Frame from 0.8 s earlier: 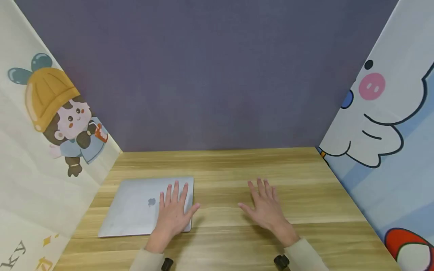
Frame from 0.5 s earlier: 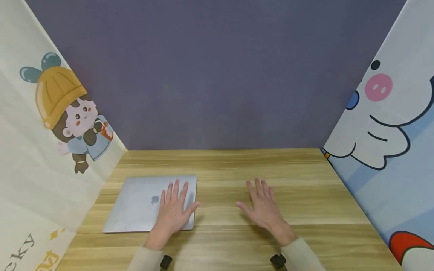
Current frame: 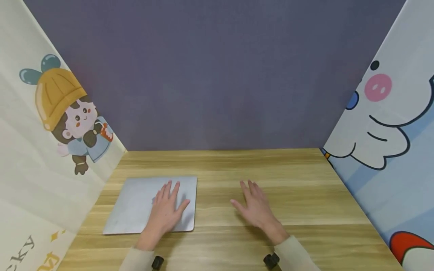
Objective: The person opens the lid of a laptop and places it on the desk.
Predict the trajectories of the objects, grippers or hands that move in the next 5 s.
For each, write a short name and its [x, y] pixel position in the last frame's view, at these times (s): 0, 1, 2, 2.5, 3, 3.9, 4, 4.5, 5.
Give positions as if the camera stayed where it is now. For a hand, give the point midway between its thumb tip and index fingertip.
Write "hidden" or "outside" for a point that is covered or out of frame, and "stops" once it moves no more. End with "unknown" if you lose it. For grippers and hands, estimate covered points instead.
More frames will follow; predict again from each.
left hand: [183, 192] [159, 192] [138, 192] [129, 194] [123, 195] [125, 196] [125, 197] [124, 200] [124, 201]
right hand: [238, 191] [223, 190] [204, 191] [197, 191] [193, 193] [188, 197] [189, 197] [189, 201] [189, 202]

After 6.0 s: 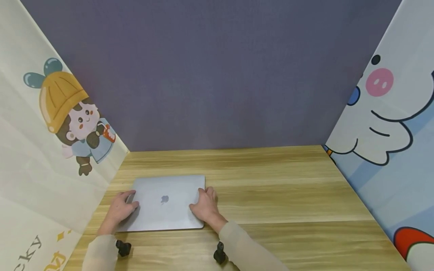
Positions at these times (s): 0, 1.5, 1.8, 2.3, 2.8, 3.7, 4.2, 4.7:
silver laptop: [164, 202] [180, 199] [185, 199] [191, 199] [198, 198] [210, 199] [219, 199] [225, 199]
left hand: [135, 200] [152, 198] [156, 197] [162, 197] [168, 197] [180, 197] [189, 197] [196, 197]
right hand: [196, 199] [213, 195] [218, 194] [224, 194] [230, 193] [241, 194] [250, 194] [257, 194]

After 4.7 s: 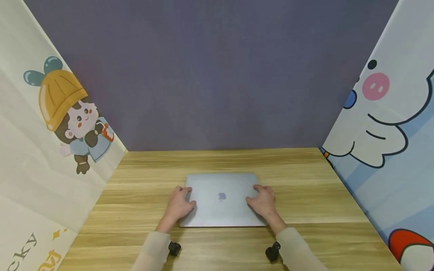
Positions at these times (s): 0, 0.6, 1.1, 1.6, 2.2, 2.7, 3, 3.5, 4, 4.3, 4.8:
left hand: [193, 197] [198, 199] [199, 200] [199, 201] [199, 202] [201, 204] [203, 207] [204, 212] [201, 216] unknown
right hand: [254, 195] [259, 196] [260, 197] [260, 198] [261, 202] [259, 209] [256, 215] [256, 220] stops

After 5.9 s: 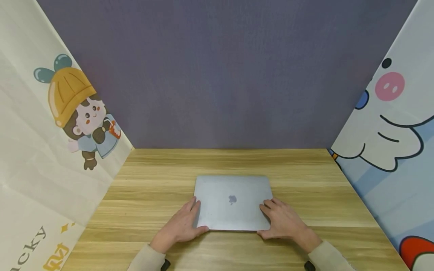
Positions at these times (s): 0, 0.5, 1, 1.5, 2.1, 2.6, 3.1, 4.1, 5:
right hand: [261, 222] [261, 221] [262, 220] [262, 219] [262, 218] [263, 217] [264, 216] [264, 215] [265, 209]

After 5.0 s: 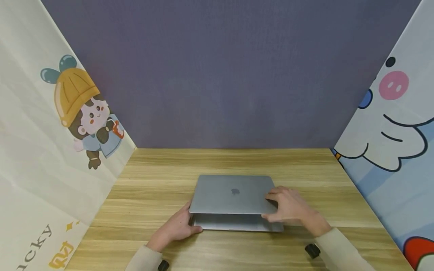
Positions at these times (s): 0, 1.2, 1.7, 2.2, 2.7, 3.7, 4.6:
right hand: [267, 209] [268, 196] [270, 196] [268, 199] [262, 196] [257, 178] [253, 167]

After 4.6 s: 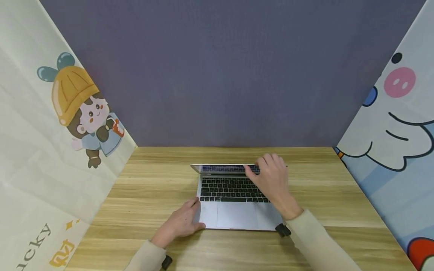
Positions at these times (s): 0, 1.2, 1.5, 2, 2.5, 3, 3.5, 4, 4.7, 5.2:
silver laptop: [238, 195] [237, 190] [238, 189] [238, 187] stops
right hand: [254, 167] [252, 153] [252, 150] [251, 145] [250, 141] [249, 137] stops

